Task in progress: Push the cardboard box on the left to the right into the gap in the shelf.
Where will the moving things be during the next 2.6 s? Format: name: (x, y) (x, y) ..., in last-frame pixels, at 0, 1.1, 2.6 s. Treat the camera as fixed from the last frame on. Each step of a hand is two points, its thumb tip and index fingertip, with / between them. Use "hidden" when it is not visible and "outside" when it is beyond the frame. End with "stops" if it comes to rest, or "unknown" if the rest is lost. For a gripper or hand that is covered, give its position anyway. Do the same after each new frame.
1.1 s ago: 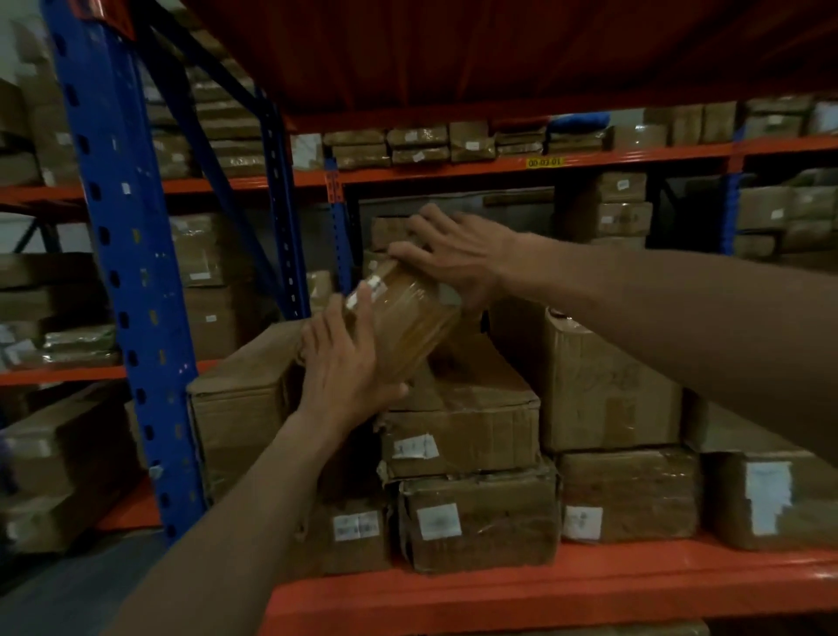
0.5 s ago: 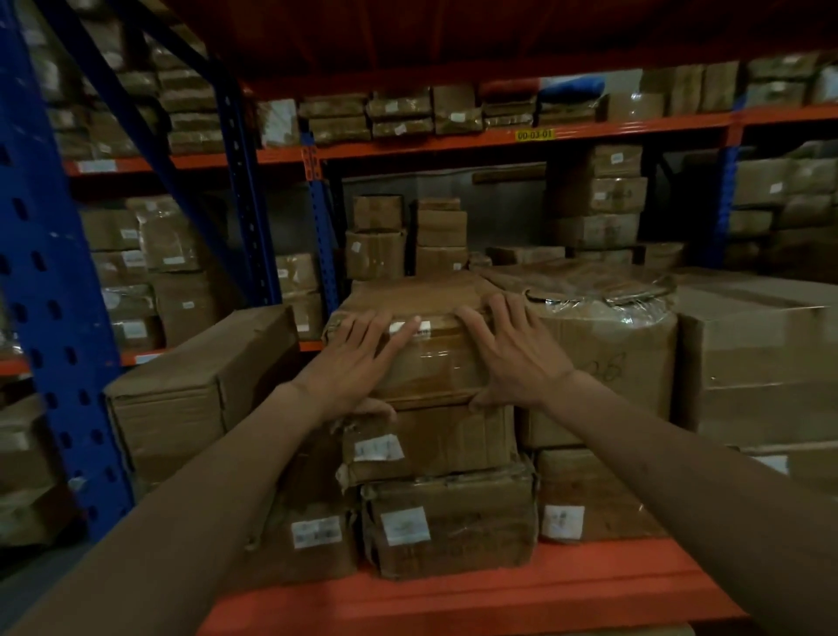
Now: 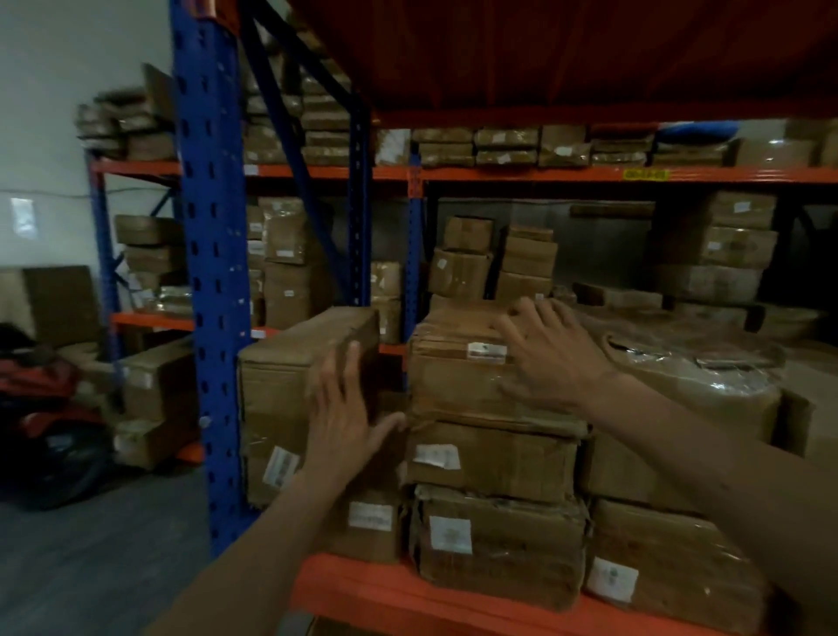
long brown cardboard box with barcode label: (301, 393) (347, 389) (354, 418)
left hand: (406, 415)/(347, 343) (334, 486)/(322, 389) (299, 498)/(330, 418)
right hand: (495, 385)/(497, 326) (374, 447)/(351, 366) (384, 497)/(388, 439)

